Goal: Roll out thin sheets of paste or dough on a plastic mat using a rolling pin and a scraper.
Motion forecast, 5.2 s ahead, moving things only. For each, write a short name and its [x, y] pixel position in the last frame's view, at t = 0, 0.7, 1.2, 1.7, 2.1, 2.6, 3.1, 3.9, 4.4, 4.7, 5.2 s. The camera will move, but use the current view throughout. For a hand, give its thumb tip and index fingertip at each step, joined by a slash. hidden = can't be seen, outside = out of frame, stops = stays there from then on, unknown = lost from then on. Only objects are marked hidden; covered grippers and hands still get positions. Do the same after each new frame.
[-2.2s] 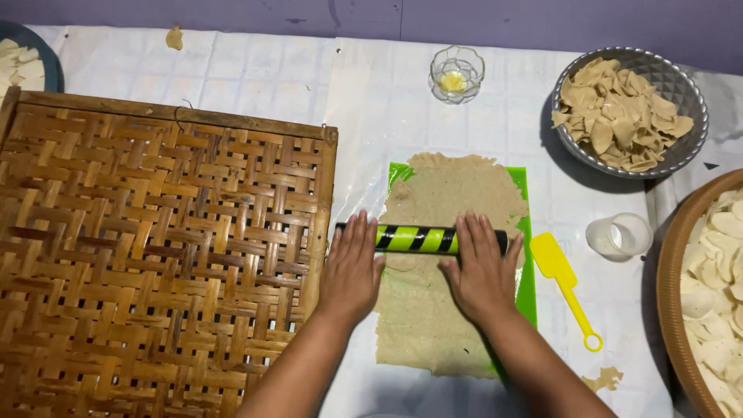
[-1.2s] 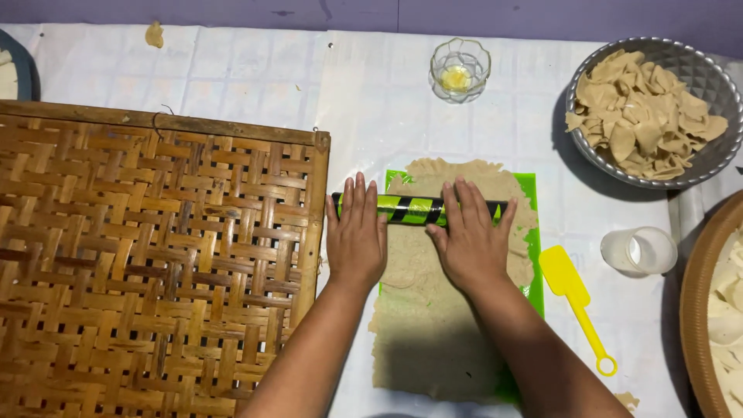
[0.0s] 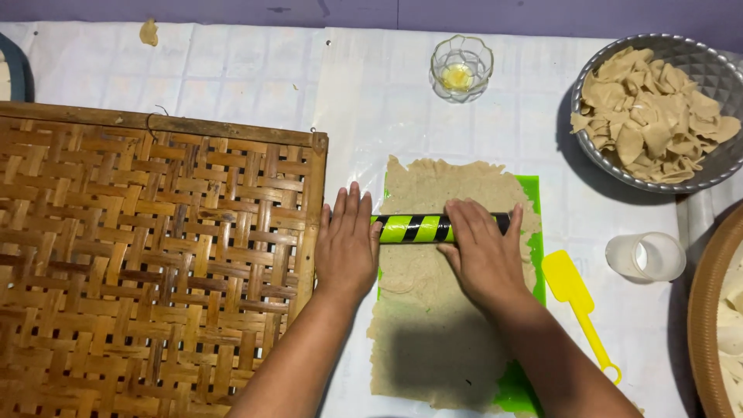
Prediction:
green and black striped rolling pin: [420, 228] [417, 208] [412, 162] [419, 157] [422, 312] [421, 247] [420, 299] [422, 326] [426, 380] [422, 385] [423, 283]
left hand: [379, 222]/[368, 197] [377, 185]/[367, 158] [373, 99]/[359, 79] [380, 108]/[376, 84] [393, 304]/[382, 267] [381, 184]/[367, 154] [382, 283]/[375, 249] [379, 291]/[374, 254] [383, 384]/[372, 343] [373, 396]/[374, 367] [389, 285]/[373, 252]
right hand: [438, 246]/[448, 206] [435, 201]/[455, 163] [437, 112]/[457, 103] [466, 180]/[465, 148] [454, 331]/[462, 299] [455, 186]/[475, 160] [446, 286]/[465, 248] [450, 287]/[462, 254] [460, 386]/[474, 343] [471, 403]/[464, 368] [439, 302]/[460, 264]

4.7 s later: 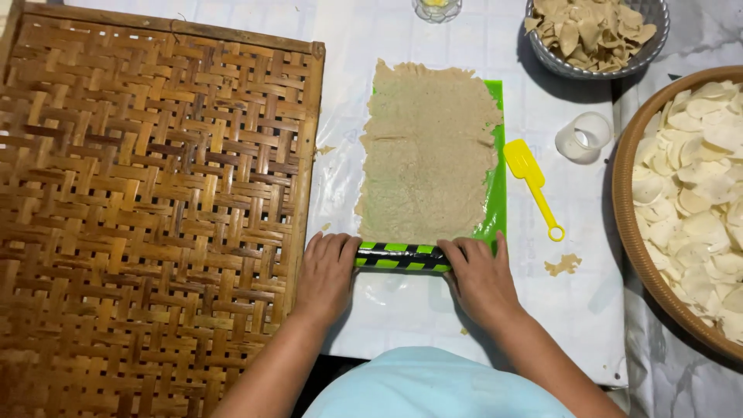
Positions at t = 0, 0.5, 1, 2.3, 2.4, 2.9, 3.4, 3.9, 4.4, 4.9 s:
green and black striped rolling pin: [403, 257] [404, 169] [397, 129] [402, 65] [404, 58] [410, 69] [416, 167] [427, 140] [413, 164] [437, 155]
yellow plastic scraper: [534, 183] [534, 183] [534, 183] [534, 183] [534, 183] [534, 183] [534, 183] [519, 149] [537, 204] [530, 171]
left hand: [359, 267]/[359, 238] [373, 168]/[359, 141] [363, 73]/[356, 55] [367, 24]/[354, 18] [370, 10]/[354, 4] [378, 13]/[373, 1] [397, 161]/[392, 135] [410, 107]/[393, 85] [399, 180]/[401, 148] [429, 161]/[422, 130]
right hand: [447, 274]/[440, 241] [419, 187]/[439, 155] [413, 104]/[432, 84] [419, 31]/[441, 17] [420, 12]/[440, 14] [455, 96]/[454, 60] [441, 166]/[458, 129] [526, 138]/[526, 129] [542, 228]/[547, 218] [458, 158]/[476, 137]

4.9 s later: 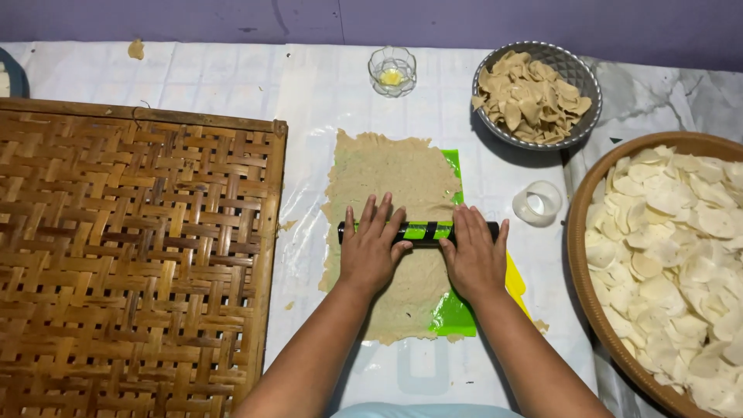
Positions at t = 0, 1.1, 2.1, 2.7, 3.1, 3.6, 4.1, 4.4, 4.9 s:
green and black striped rolling pin: [419, 233] [425, 177] [422, 133] [412, 192] [412, 157] [413, 136] [405, 195] [398, 236] [396, 241]
yellow plastic scraper: [517, 287] [517, 287] [517, 287] [517, 287] [517, 287] [517, 287] [513, 280] [481, 179] [391, 124]
left hand: [411, 242]/[403, 210] [406, 143]/[391, 125] [405, 97]/[383, 89] [388, 202]/[388, 168] [385, 114]/[373, 92] [388, 106]/[376, 88] [382, 202]/[381, 175] [369, 249]/[368, 221] [368, 255]/[368, 224]
right hand: [440, 236]/[455, 211] [447, 150]/[461, 142] [441, 118]/[456, 103] [440, 198]/[446, 165] [433, 112]/[444, 98] [481, 113]/[480, 102] [519, 303]/[521, 290] [487, 198]/[491, 194] [386, 134]/[386, 133]

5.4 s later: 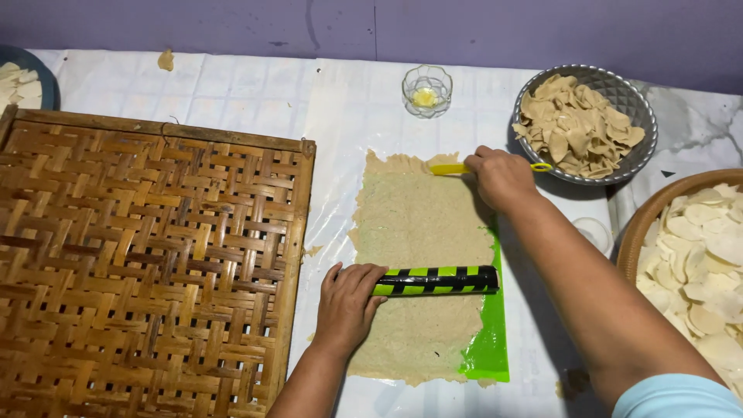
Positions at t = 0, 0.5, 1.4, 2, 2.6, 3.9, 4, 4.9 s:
green and black striped rolling pin: [416, 281] [416, 278] [405, 258] [405, 258] [405, 258] [451, 299] [452, 306] [447, 291]
yellow plastic scraper: [483, 168] [530, 172] [398, 146] [551, 253] [578, 379] [536, 391] stops
small wad of dough trimmings: hidden hidden [379, 154] [410, 238] [496, 312] [487, 348] stops
left hand: [384, 297]/[384, 268] [393, 299]/[383, 266] [381, 162]/[364, 140] [414, 249]/[404, 220] [484, 293]/[487, 281] [462, 286]/[449, 256] [462, 299]/[452, 267] [444, 269]/[435, 239]
right hand: [469, 173]/[475, 172] [525, 173]/[528, 174] [404, 156]/[407, 159] [551, 256]/[549, 252] [577, 373]/[580, 372] [508, 279]/[505, 260] [511, 296]/[511, 266] [494, 273]/[505, 240]

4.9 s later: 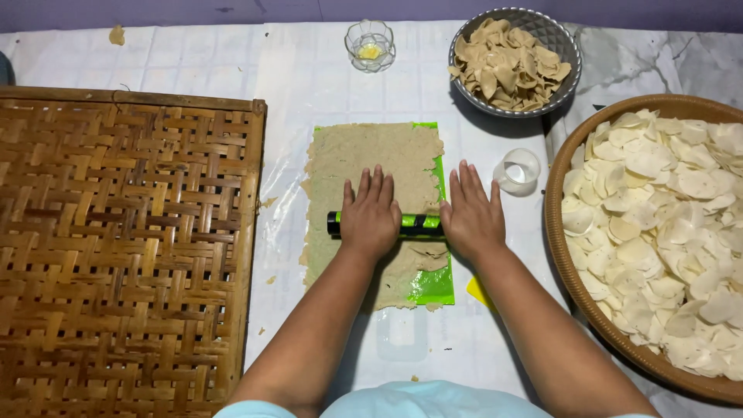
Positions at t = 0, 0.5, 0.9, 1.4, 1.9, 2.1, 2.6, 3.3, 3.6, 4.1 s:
green and black striped rolling pin: [403, 226] [401, 251] [400, 273] [402, 230] [403, 258] [407, 232] [404, 275] [407, 263] [411, 261] [409, 289]
left hand: [396, 203]/[388, 178] [391, 273]/[393, 235] [397, 291]/[393, 251] [385, 193]/[374, 169] [388, 248]/[383, 218] [390, 199]/[382, 177] [386, 292]/[387, 258] [393, 248]/[384, 220] [396, 245]/[389, 219] [381, 296]/[390, 271]
right hand: [442, 201]/[453, 173] [438, 271]/[442, 227] [439, 283]/[452, 250] [439, 188]/[443, 167] [441, 246]/[454, 217] [445, 196]/[451, 170] [443, 288]/[444, 252] [442, 247]/[461, 218] [445, 244]/[461, 218] [457, 313]/[449, 279]

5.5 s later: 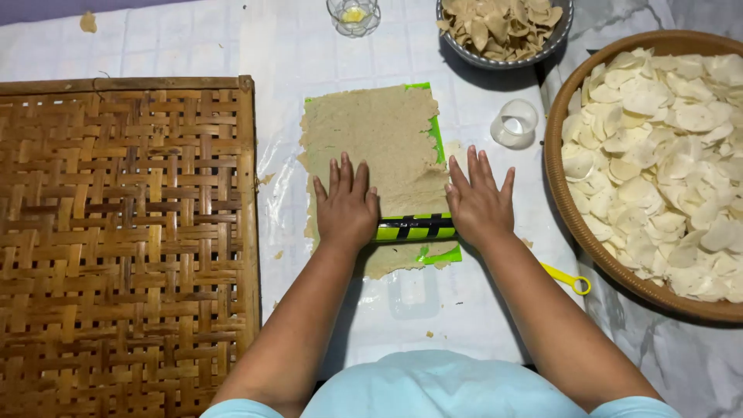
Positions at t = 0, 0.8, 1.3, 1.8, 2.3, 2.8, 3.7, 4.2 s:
green and black striped rolling pin: [406, 229] [412, 276] [410, 229] [407, 210] [396, 169] [391, 175] [392, 209] [393, 162]
left hand: [375, 188]/[363, 164] [375, 289]/[379, 261] [389, 220]/[368, 193] [393, 234]/[384, 193] [380, 162]/[378, 141] [374, 171]/[369, 141] [375, 219]/[367, 177] [380, 120]/[366, 100]
right hand: [449, 180]/[454, 160] [469, 291]/[459, 257] [437, 220]/[456, 189] [432, 230]/[443, 199] [424, 169]/[447, 141] [420, 182]/[443, 150] [420, 242]/[436, 198] [422, 125]/[435, 116]

